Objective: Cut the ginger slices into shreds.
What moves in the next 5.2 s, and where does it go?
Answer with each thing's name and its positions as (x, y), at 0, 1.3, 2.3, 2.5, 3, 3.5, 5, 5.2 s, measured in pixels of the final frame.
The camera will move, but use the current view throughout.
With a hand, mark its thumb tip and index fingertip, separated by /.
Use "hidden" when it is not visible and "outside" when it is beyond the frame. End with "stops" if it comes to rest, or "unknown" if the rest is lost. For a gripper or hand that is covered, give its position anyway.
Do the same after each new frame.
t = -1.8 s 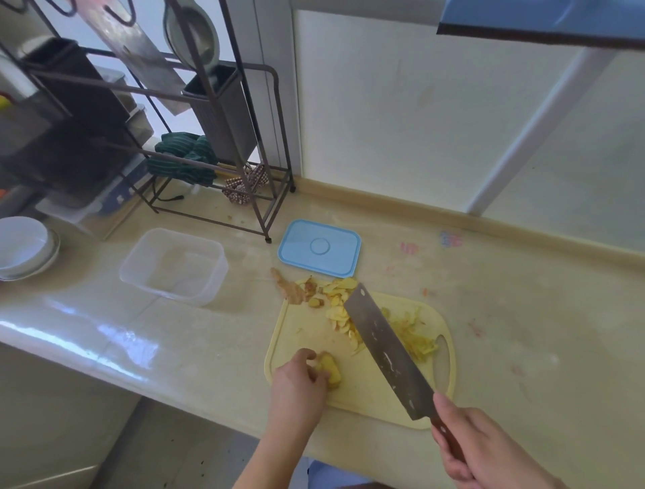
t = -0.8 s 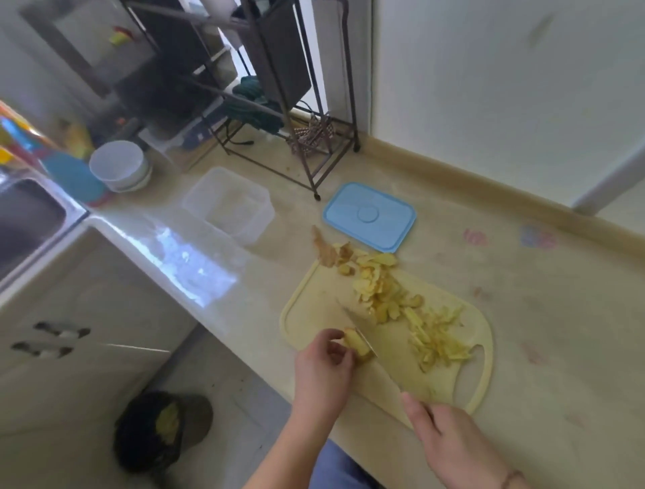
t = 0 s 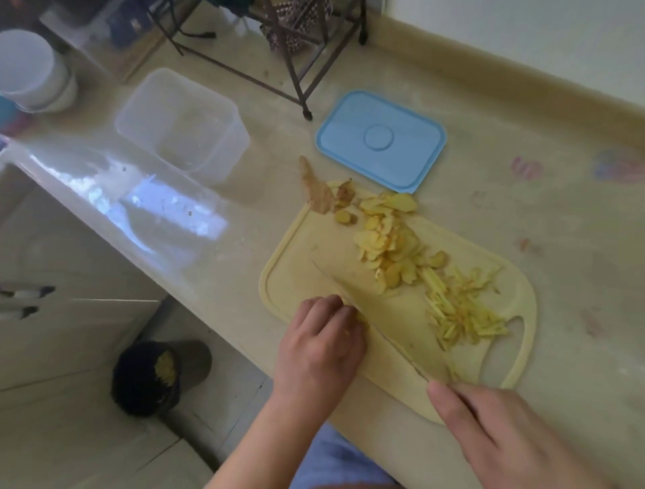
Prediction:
cleaver with wooden handle: (398, 346) (378, 328) (380, 335) (363, 316) (366, 320) (374, 335) (381, 334) (394, 346)
small stack of yellow ginger: (353, 308) hidden (365, 299) (364, 301) (364, 300) (366, 301) (356, 323) (354, 327)
left hand: (353, 318)/(350, 307) (352, 317)/(351, 310) (351, 318)/(350, 310) (351, 320)/(350, 310) (349, 320)/(348, 310) (344, 319)/(347, 313) (337, 317)/(342, 314) (338, 319)/(344, 315)
right hand: (445, 387)/(444, 419) (416, 360)/(449, 409) (422, 370)/(452, 413) (399, 355)/(434, 404) (405, 363)/(437, 411) (412, 371)/(448, 422) (425, 367)/(455, 419) (441, 397)/(441, 419)

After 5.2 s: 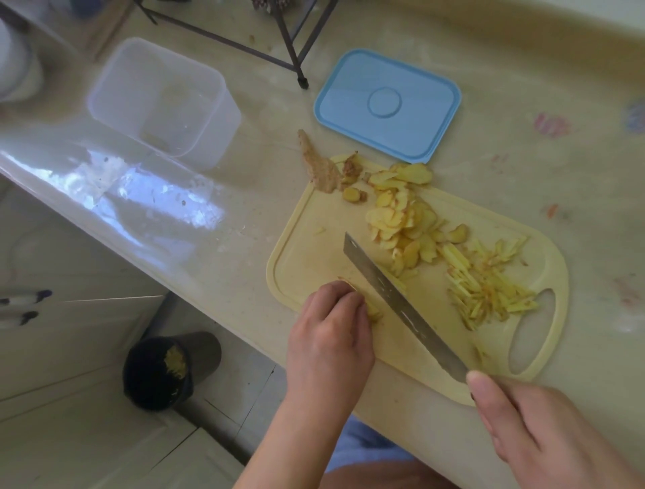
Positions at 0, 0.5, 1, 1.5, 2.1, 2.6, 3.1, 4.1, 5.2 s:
cleaver with wooden handle: (422, 332) (410, 342) (392, 323) (382, 314) (381, 314) (393, 327) (393, 330) (378, 315) (386, 332)
small stack of yellow ginger: (373, 313) (384, 296) stops
right hand: (486, 386)/(477, 404) (478, 406)/(497, 434) (441, 364)/(464, 393) (427, 354)/(470, 405) (425, 356)/(464, 404) (443, 376)/(482, 416) (444, 385)/(482, 427) (426, 362)/(463, 415) (439, 385)/(465, 439)

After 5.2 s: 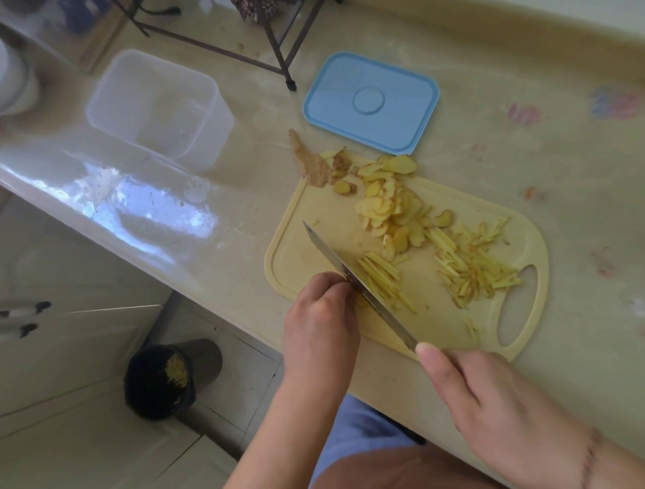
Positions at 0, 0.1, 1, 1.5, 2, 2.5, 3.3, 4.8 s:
left hand: (342, 294)/(353, 289) (344, 296)/(353, 291) (341, 301)/(354, 294) (343, 299)/(353, 295) (350, 297)/(352, 293) (346, 299)/(356, 294) (347, 308)/(359, 299) (352, 297)/(357, 300)
right hand: (429, 347)/(458, 403) (419, 341)/(449, 393) (431, 356)/(466, 399) (418, 342)/(452, 400) (438, 350)/(469, 390) (426, 332)/(460, 381) (432, 345)/(452, 389) (429, 342)/(461, 398)

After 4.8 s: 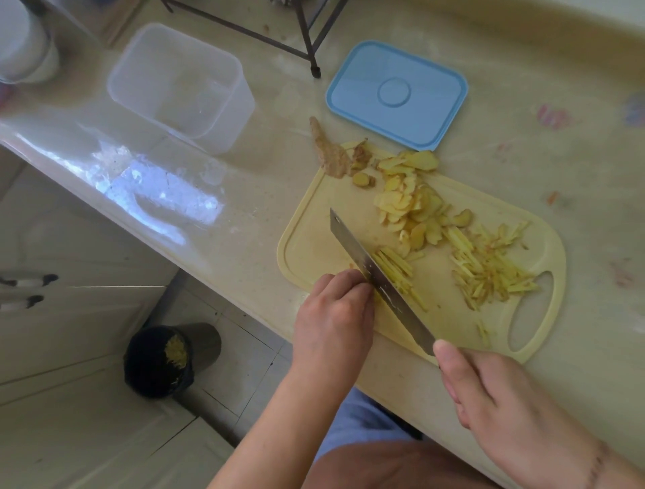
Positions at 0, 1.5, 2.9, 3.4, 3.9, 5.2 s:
cleaver with wooden handle: (397, 305) (399, 305) (392, 313) (456, 310) (491, 339) (606, 360)
small stack of yellow ginger: (394, 273) (395, 271) (393, 276) (385, 277) (395, 282) (478, 275)
left hand: (364, 291)/(368, 294) (345, 293)/(344, 284) (356, 293)/(361, 293) (354, 291)/(361, 259) (372, 293)/(401, 257) (475, 287)/(464, 232)
right hand: (445, 340)/(470, 398) (443, 349)/(468, 394) (441, 359)/(460, 407) (502, 351)/(506, 412) (524, 399)/(514, 458) outside/(633, 481)

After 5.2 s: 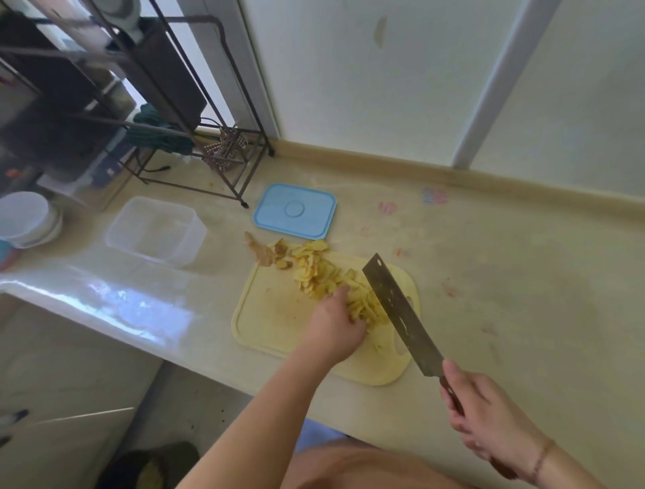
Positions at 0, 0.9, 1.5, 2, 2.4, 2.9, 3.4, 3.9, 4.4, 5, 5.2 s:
cleaver with wooden handle: (413, 334) (372, 379) (395, 368) (403, 365) (422, 359) (435, 351) (433, 331) (431, 322) (423, 319) (409, 320) (384, 318)
few broad ginger slices: hidden hidden hidden hidden hidden hidden hidden hidden hidden (314, 252) (275, 295)
left hand: (358, 316)/(348, 283) (337, 275)/(347, 264) (338, 265)/(339, 264) (333, 295)/(316, 305) (344, 283)/(349, 301) (350, 285)/(359, 275) (356, 282)/(367, 272) (322, 252)/(340, 251) (319, 274)/(334, 257) (316, 251)/(314, 240) (284, 282)/(282, 274)
right hand: (442, 360)/(450, 404) (397, 386)/(426, 432) (421, 384)/(440, 430) (429, 380)/(444, 440) (448, 386)/(454, 441) (468, 384)/(464, 430) (465, 359)/(461, 405) (461, 348)/(458, 396) (452, 340)/(451, 391) (439, 348)/(440, 393) (408, 339)/(418, 389)

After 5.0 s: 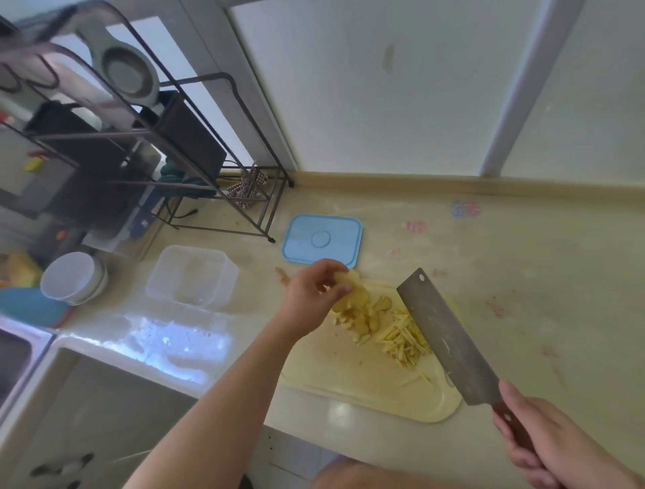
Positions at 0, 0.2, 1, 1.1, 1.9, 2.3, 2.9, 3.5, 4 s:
cleaver with wooden handle: (461, 358) (433, 357) (376, 359) (377, 359) (384, 358) (386, 356) (393, 354) (404, 362) (405, 363)
few broad ginger slices: (348, 287) (314, 335) (316, 356) (312, 353) (322, 361) (322, 357) (337, 358) (343, 361) (351, 365)
left hand: (350, 286)/(347, 275) (321, 321)/(318, 313) (306, 358)/(296, 363) (308, 347)/(301, 356) (315, 352)/(319, 339) (318, 343)/(329, 329) (328, 355)/(329, 338) (328, 357)/(320, 331) (337, 348)/(333, 351)
right hand: (504, 397)/(507, 437) (465, 385)/(481, 433) (389, 388)/(419, 436) (389, 389)/(420, 433) (401, 384)/(434, 423) (404, 382)/(434, 420) (412, 381)/(441, 421) (424, 392)/(453, 430) (425, 394)/(452, 432)

